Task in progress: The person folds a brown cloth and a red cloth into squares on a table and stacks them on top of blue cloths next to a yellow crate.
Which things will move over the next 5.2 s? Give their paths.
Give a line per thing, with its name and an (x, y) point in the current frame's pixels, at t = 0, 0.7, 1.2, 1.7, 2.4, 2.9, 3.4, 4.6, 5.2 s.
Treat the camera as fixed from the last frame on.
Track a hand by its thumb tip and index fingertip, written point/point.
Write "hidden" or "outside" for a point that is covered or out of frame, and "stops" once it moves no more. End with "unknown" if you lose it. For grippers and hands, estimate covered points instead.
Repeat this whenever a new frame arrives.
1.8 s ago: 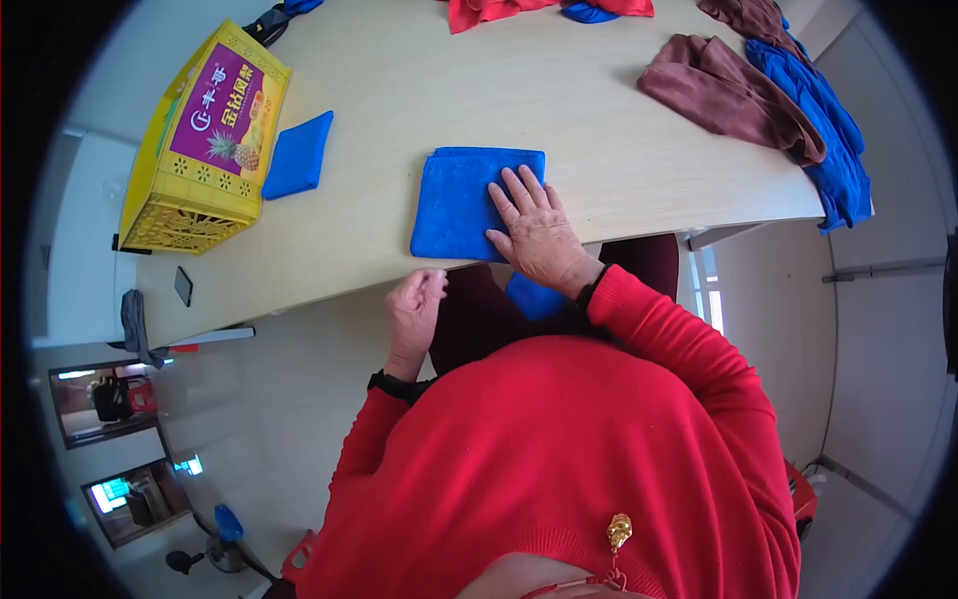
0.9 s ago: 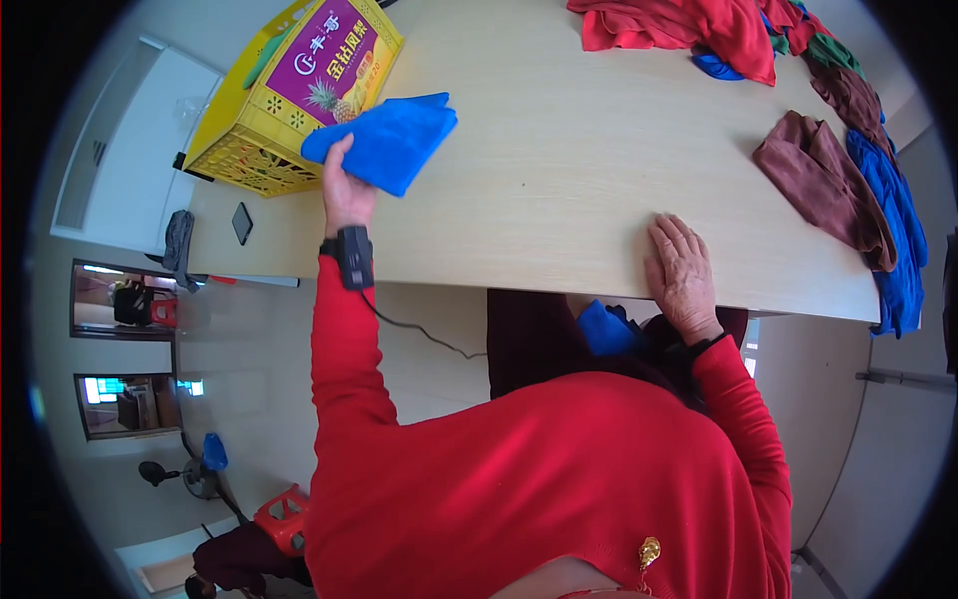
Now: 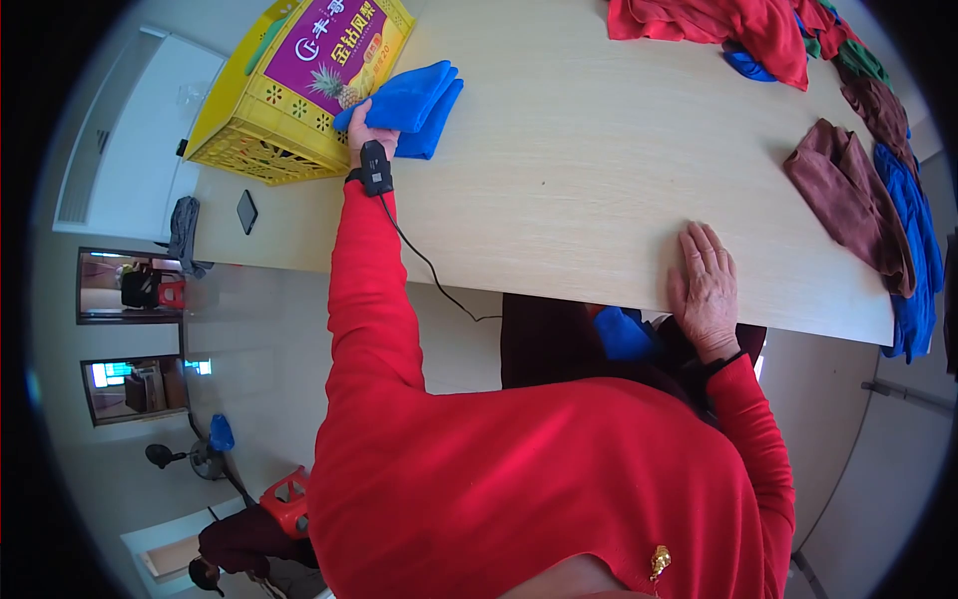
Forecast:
folded blue cloth: (401, 99) (518, 128) (573, 195) (573, 195) (573, 195) (583, 193) (462, 119) (424, 114) (418, 118)
folded blue cloth: (430, 126) (430, 126) (407, 115) (434, 134) (428, 120) (428, 126) hidden hidden hidden
left hand: (371, 99)/(379, 96) (465, 116)/(481, 106) (431, 125)/(426, 122) (405, 170)/(412, 154) (471, 136)/(441, 113) (559, 178)/(555, 177) (424, 94)/(437, 91) (433, 133)/(413, 116) (471, 222)/(469, 217)

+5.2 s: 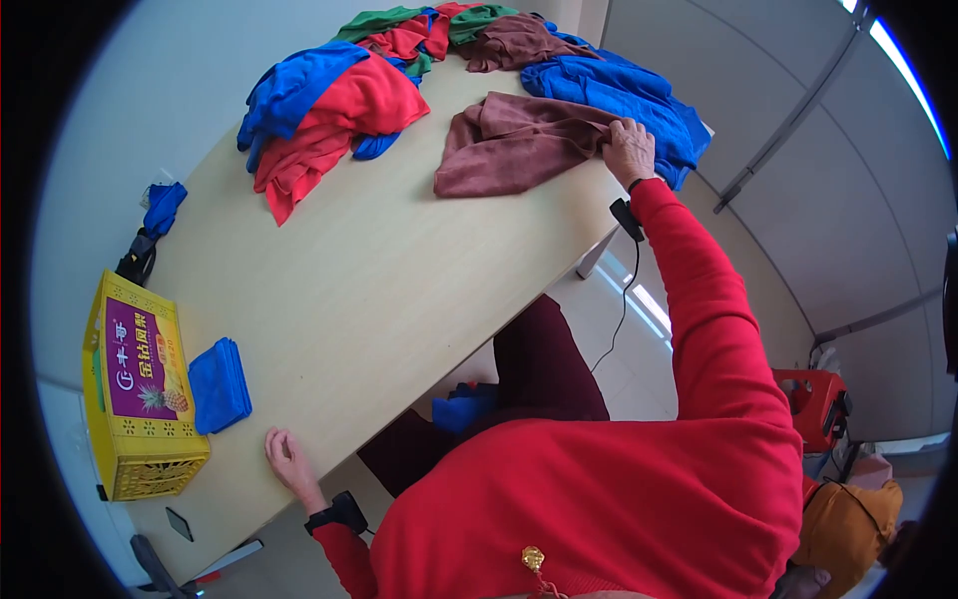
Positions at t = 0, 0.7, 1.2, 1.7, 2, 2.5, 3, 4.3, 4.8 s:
brown cloth: (524, 142) (676, 203) (676, 186) (453, 238) (386, 260) (394, 268) (403, 268) (323, 276) (371, 298)
left hand: (287, 435)/(284, 433) (286, 417)/(285, 415) (300, 420)/(302, 418) unknown
right hand: (609, 135)/(614, 126) (847, 217)/(842, 211) outside unknown

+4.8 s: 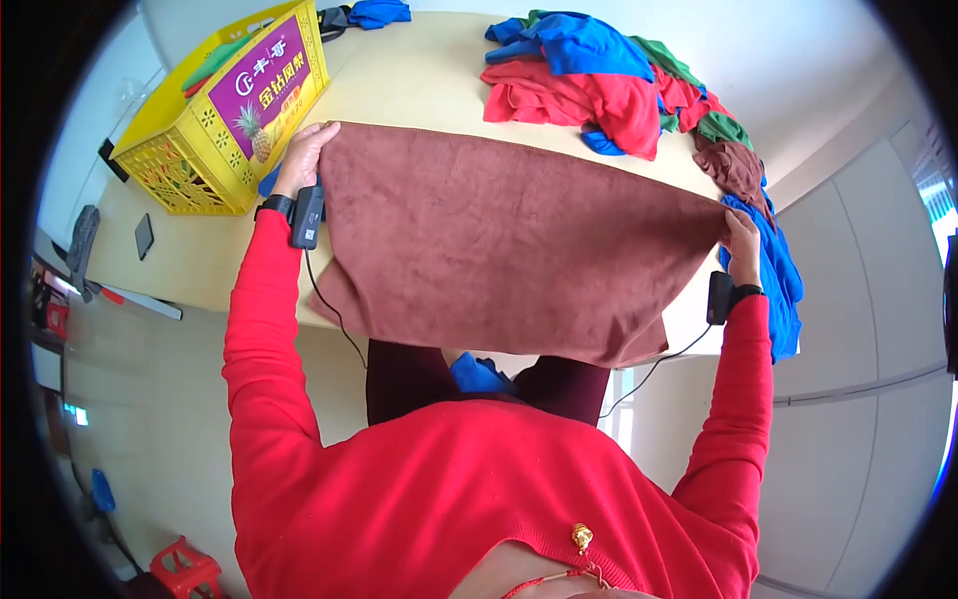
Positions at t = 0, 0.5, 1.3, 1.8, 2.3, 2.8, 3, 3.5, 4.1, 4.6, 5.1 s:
brown cloth: (506, 240) (553, 111) (526, 259) (524, 279) (520, 283) (516, 285) (516, 283) (550, 235) (577, 234) (575, 189) (643, 147)
left hand: (335, 122)/(341, 122) (327, 16)/(337, 15) (330, 286)/(334, 283) (469, 232)/(466, 219) (505, 252)/(507, 234) (499, 244)/(506, 237) (502, 259)/(505, 248) (462, 330)/(456, 320) (369, 145)/(360, 128) (403, 79)/(405, 67) (508, 20)/(509, 17)
right hand: (729, 208)/(722, 210) (815, 165)/(807, 164) (708, 336)/(701, 331) (579, 267)/(577, 261) (516, 257)/(522, 249) (508, 250)/(503, 231) (512, 234)/(509, 224) (648, 132)/(640, 133) (767, 151)/(752, 151) (752, 147)/(738, 147) (782, 159)/(776, 158)

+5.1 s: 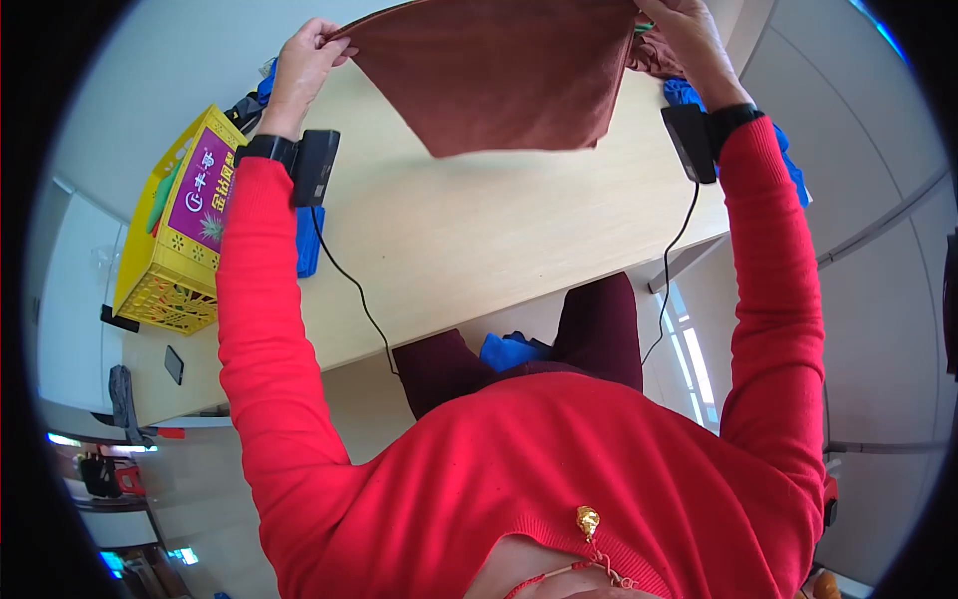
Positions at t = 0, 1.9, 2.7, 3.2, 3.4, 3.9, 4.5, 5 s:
brown cloth: (501, 72) (447, 213) (449, 218) (452, 222) (452, 222) (447, 222) (433, 222) (401, 183)
left hand: (344, 44)/(345, 40) (362, 195)/(362, 196) (363, 204)/(362, 208) (365, 205)/(363, 208) (363, 206)/(363, 208) (358, 209)/(356, 207) (330, 212)/(331, 208) (231, 178)/(232, 167)
right hand: (629, 0)/(620, 3) (566, 217)/(561, 213) (560, 228)/(551, 219) (557, 243)/(544, 233) (553, 237)/(544, 227) (550, 254)/(541, 236) (555, 225)/(546, 217) (585, 71)/(576, 59)

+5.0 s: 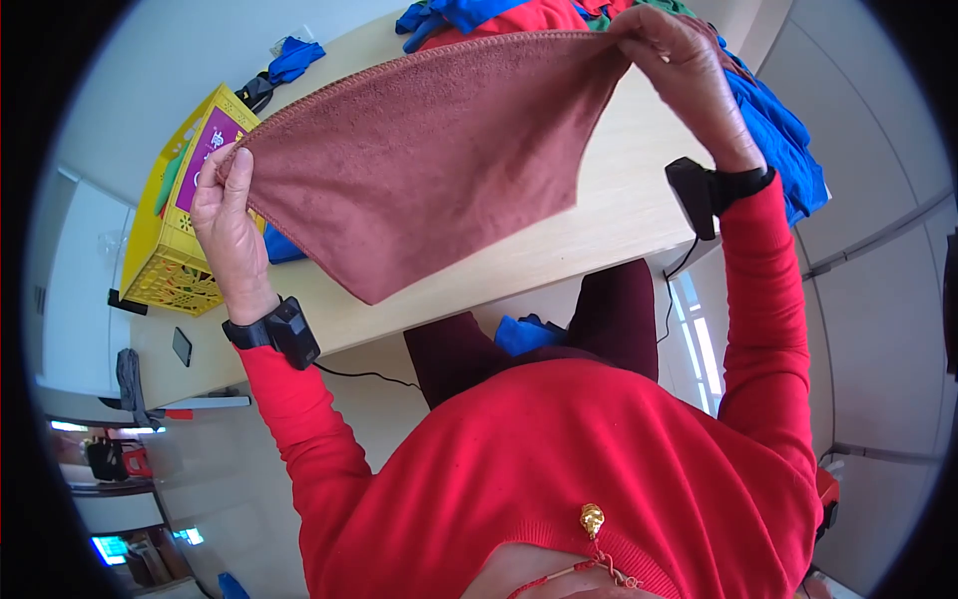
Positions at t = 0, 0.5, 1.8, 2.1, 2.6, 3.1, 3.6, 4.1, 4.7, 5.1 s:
brown cloth: (427, 157) (471, 143) (492, 214) (488, 212) (486, 216) (494, 211) stops
left hand: (242, 152)/(243, 141) (309, 101)/(313, 96) (409, 303)/(406, 297) (395, 197)/(392, 196) (397, 155)/(394, 157) (467, 165)/(467, 141) (454, 172)/(443, 146) (451, 182)/(439, 155) (445, 180)/(430, 155) (473, 235)/(461, 201)
right hand: (622, 51)/(614, 38) (601, 20)/(593, 17) (604, 251)/(603, 247) (541, 229)/(542, 202) unknown

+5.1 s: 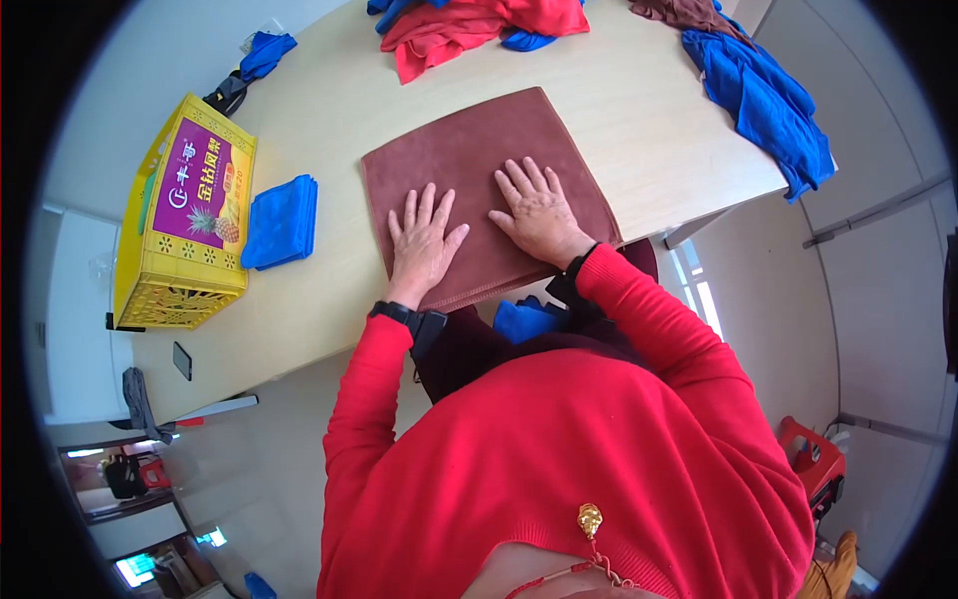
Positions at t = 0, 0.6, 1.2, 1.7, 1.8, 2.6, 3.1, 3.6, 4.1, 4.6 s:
brown cloth: (482, 195) (482, 195) (478, 206) (475, 202) (473, 197) (470, 203) (479, 225) stops
left hand: (460, 226)/(444, 190) (432, 274)/(411, 237) (407, 319)/(407, 306) (365, 218)/(362, 223) (372, 202)/(369, 207) (383, 249)/(363, 232) (387, 275)/(366, 256) (451, 253)/(434, 218) (449, 245)/(428, 210) (405, 243)/(377, 220)
right hand: (495, 211)/(504, 168) (588, 209)/(601, 171) (598, 256)/(577, 227) (550, 148)/(551, 147) (538, 136)/(543, 136) (572, 182)/(579, 163) (590, 201)/(591, 183) (451, 258)/(449, 209) (517, 204)/(528, 163) (554, 185)/(567, 149)

